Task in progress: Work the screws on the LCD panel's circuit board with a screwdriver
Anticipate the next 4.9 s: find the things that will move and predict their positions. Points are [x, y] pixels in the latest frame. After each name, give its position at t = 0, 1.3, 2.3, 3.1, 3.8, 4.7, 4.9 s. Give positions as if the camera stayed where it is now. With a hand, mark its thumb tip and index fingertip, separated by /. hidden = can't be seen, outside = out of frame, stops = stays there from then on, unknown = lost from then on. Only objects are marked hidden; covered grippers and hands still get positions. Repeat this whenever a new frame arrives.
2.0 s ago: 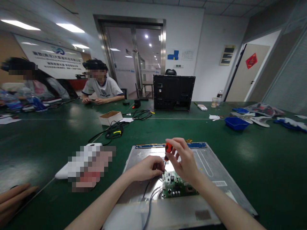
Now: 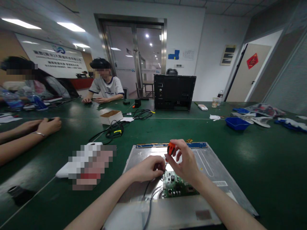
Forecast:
right hand: [168, 154]/[169, 143] [167, 155]/[168, 142] [167, 154]/[169, 141] [168, 154]/[169, 137] stops

